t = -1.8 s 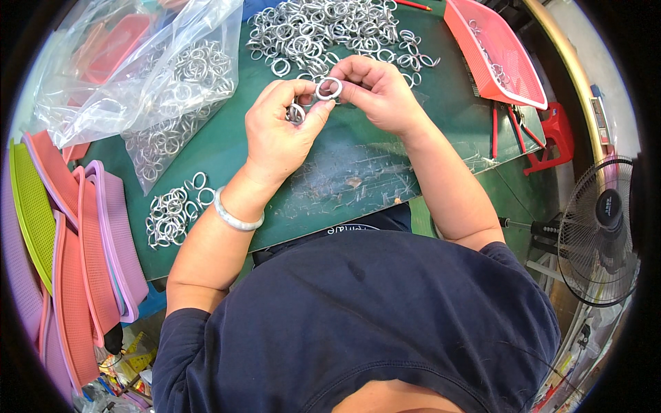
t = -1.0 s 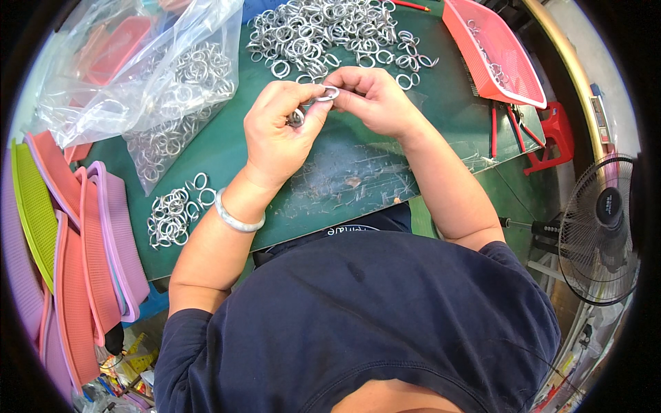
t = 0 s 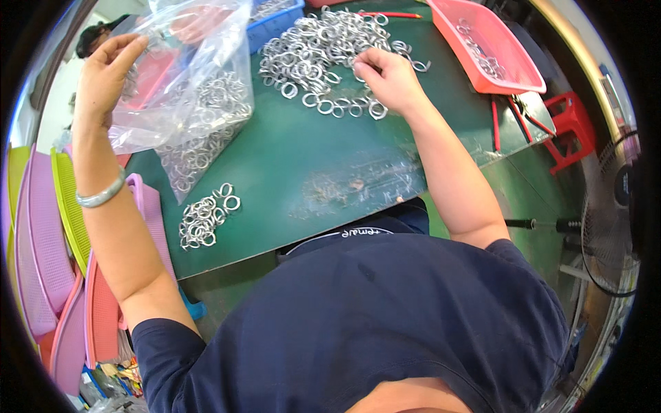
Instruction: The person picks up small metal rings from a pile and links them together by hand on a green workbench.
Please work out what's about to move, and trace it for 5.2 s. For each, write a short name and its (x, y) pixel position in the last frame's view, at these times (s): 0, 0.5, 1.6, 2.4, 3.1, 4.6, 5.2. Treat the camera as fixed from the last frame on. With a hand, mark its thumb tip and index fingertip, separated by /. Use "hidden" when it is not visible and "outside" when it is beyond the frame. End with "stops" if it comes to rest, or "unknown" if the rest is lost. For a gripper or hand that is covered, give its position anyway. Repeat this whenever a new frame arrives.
bunch of linked silver rings: hidden hidden (331, 106) (325, 108) (310, 116) (313, 121) (306, 126)
left hand: (133, 39)/(129, 36) (328, 107)/(331, 102) (325, 108)/(329, 102) (341, 113)/(330, 96) (308, 95)/(312, 98) (303, 92)/(323, 104) (313, 103)/(314, 97)
right hand: (359, 69)/(358, 66) (371, 107)/(369, 99) (362, 104)/(358, 93) (343, 112)/(333, 97) (357, 104)/(353, 94) (341, 98)/(336, 88) (339, 113)/(338, 105)

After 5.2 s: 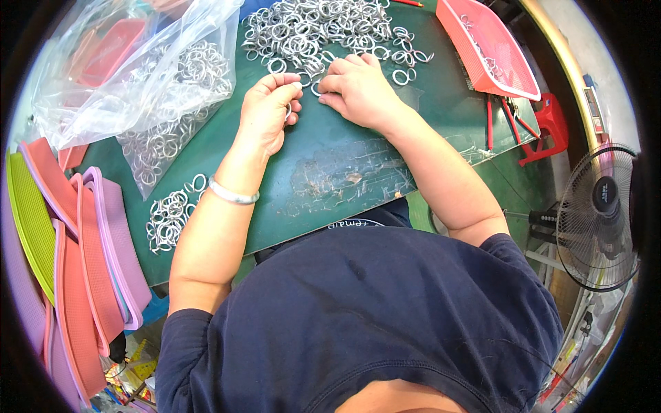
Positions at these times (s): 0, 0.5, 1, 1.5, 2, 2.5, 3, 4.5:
bunch of linked silver rings: (287, 110) (298, 114) (300, 116) (308, 123) (312, 129) (310, 131) (309, 139) (314, 144)
silver ring pair: (318, 89) (322, 80) (327, 77) (336, 87) (337, 94) (328, 96) (336, 117) (335, 120)
left hand: (297, 85)/(298, 78) (309, 85)/(315, 82) (309, 82)/(316, 83) (321, 89)/(327, 93) (321, 93)/(334, 93) (322, 95)/(335, 98) (326, 106)/(334, 112) (333, 112)/(345, 120)
right hand: (325, 97)/(324, 88) (332, 72)/(327, 79) (337, 66)/(328, 75) (354, 78)/(340, 81) (356, 102)/(346, 92) (361, 107)/(349, 95) (341, 140)/(343, 112) (334, 135)/(348, 122)

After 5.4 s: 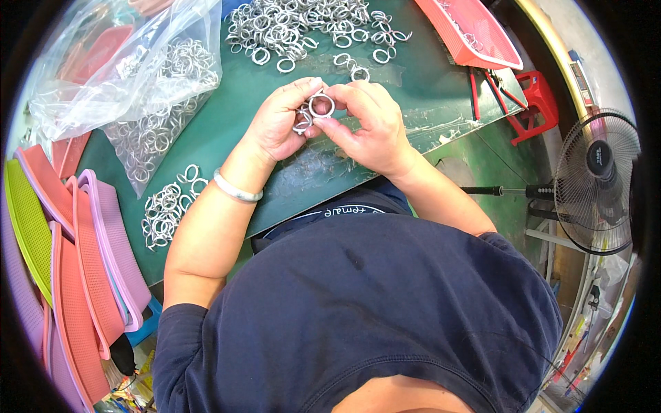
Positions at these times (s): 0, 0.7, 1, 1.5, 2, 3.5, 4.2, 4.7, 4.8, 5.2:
silver ring pair: (321, 105) (333, 94) (333, 93) (329, 96) (329, 99) hidden hidden hidden hidden hidden
bunch of linked silver rings: hidden hidden hidden (360, 74) (360, 74) (354, 78) (353, 75) (317, 101) (315, 101) (315, 95)
left hand: (313, 77)/(324, 93) (320, 86)/(327, 93) (322, 86)/(325, 89) (320, 88)/(325, 97) (323, 90)/(323, 101) (299, 111)/(297, 101) (346, 79)/(347, 73) (327, 69)/(340, 80) (325, 69)/(338, 80) (316, 63)/(331, 68)
right hand: (326, 120)/(332, 96) (335, 107)/(344, 88) (334, 107)/(341, 86) (329, 110)/(340, 91) (329, 113)/(339, 93) (367, 87)/(367, 78) (362, 88)/(361, 74) (364, 86)/(364, 74) (363, 87)/(364, 77) (367, 83)/(367, 80)

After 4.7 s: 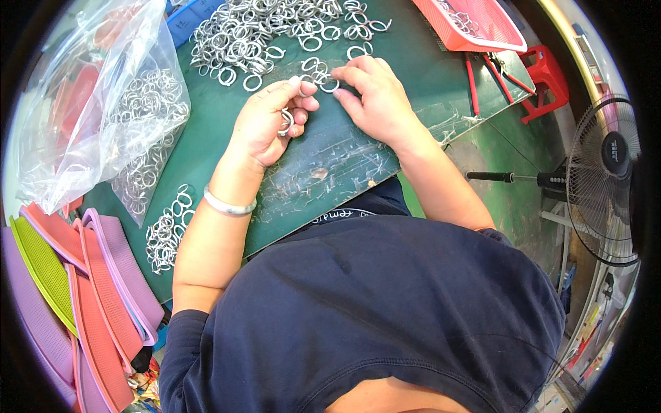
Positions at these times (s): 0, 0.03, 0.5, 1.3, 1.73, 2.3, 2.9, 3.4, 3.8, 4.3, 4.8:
bunch of linked silver rings: (285, 121) (283, 121) (283, 113) (294, 121) (291, 122) (290, 123) (270, 181) (235, 222) (203, 244) (211, 237) (221, 251)
silver ring pair: (328, 83) (328, 83) (330, 79) (313, 89) (308, 88) (306, 88) (285, 144) (241, 186) (205, 178) hidden hidden
left hand: (294, 81)/(310, 90) (292, 81)/(308, 90) (281, 77)/(300, 77) (305, 89)/(316, 96) (301, 89)/(317, 99) (301, 94)/(308, 104) (279, 144)/(291, 155) (239, 182)/(251, 193) (181, 199)/(216, 204) (182, 199)/(214, 194) (212, 208)/(225, 191)
right hand: (340, 91)/(339, 78) (339, 93)/(339, 80) (342, 88)/(342, 84) (344, 84)/(326, 86) (341, 89)/(322, 87) (337, 95)/(320, 87) (300, 145)/(291, 134) (251, 185)/(241, 180) (218, 177)/(210, 172) (225, 239)/(210, 214) (250, 208)/(230, 192)

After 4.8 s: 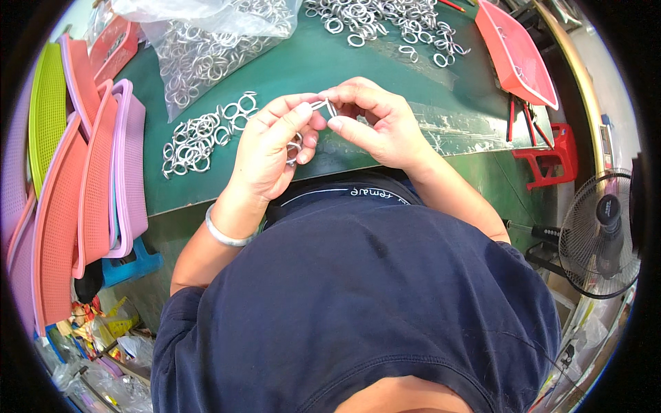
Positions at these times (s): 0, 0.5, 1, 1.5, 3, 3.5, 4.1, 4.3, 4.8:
bunch of linked silver rings: (294, 148) (318, 133) (334, 115) (366, 87) (367, 88) (367, 93) (372, 82) (372, 82) (375, 95)
silver ring pair: (409, 53) (409, 53) (409, 53) (405, 56) (385, 78) hidden hidden hidden hidden
silver ring pair: hidden hidden hidden hidden (430, 66) (411, 64) (402, 76) stops
left hand: (305, 104)/(318, 100) (361, 124)/(347, 104) (336, 68)/(341, 97) (379, 54)/(389, 68) (374, 58)/(387, 65) (378, 63)/(390, 75) (406, 81)/(398, 79) (407, 81)/(400, 79) (388, 64)/(390, 79)
right hand: (336, 124)/(325, 101) (357, 117)/(337, 102) (404, 63)/(413, 52) (412, 64)/(402, 51) (435, 73)/(436, 64) (419, 73)/(417, 63) (410, 77)/(413, 75) (407, 79)/(408, 77) (405, 80)/(404, 80)

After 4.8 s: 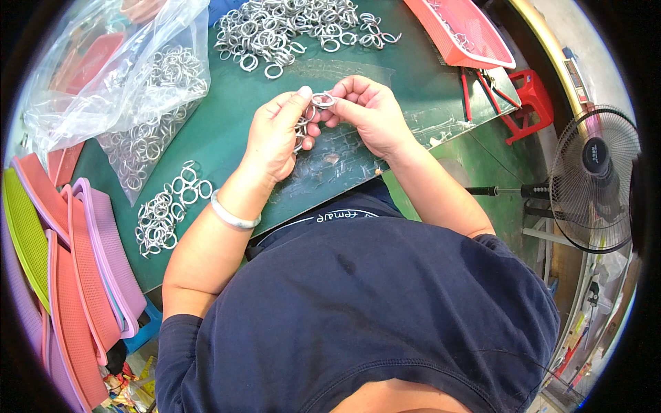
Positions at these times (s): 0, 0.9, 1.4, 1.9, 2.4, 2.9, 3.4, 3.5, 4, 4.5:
silver ring pair: hidden (354, 51) (318, 84) (321, 89) (317, 93) hidden hidden hidden hidden hidden
silver ring pair: hidden hidden (364, 49) (364, 49) (364, 49) (366, 51) (328, 83) (322, 88) (312, 93) (304, 95)
left hand: (307, 90)/(314, 105) (291, 91)/(311, 85) (305, 91)/(320, 90) (310, 92)/(324, 97) (295, 82)/(318, 106) (303, 98)/(314, 94) (299, 88)/(315, 89) (300, 86)/(317, 89) (294, 84)/(326, 96) (287, 85)/(322, 95)
right hand: (330, 101)/(331, 100) (362, 64)/(360, 48) (332, 95)/(319, 78) (332, 98)/(319, 86) (327, 103)/(320, 102) (370, 59)/(372, 44) (330, 92)/(328, 74) (321, 100)/(323, 78) (309, 107)/(320, 87) (308, 116)/(320, 91)

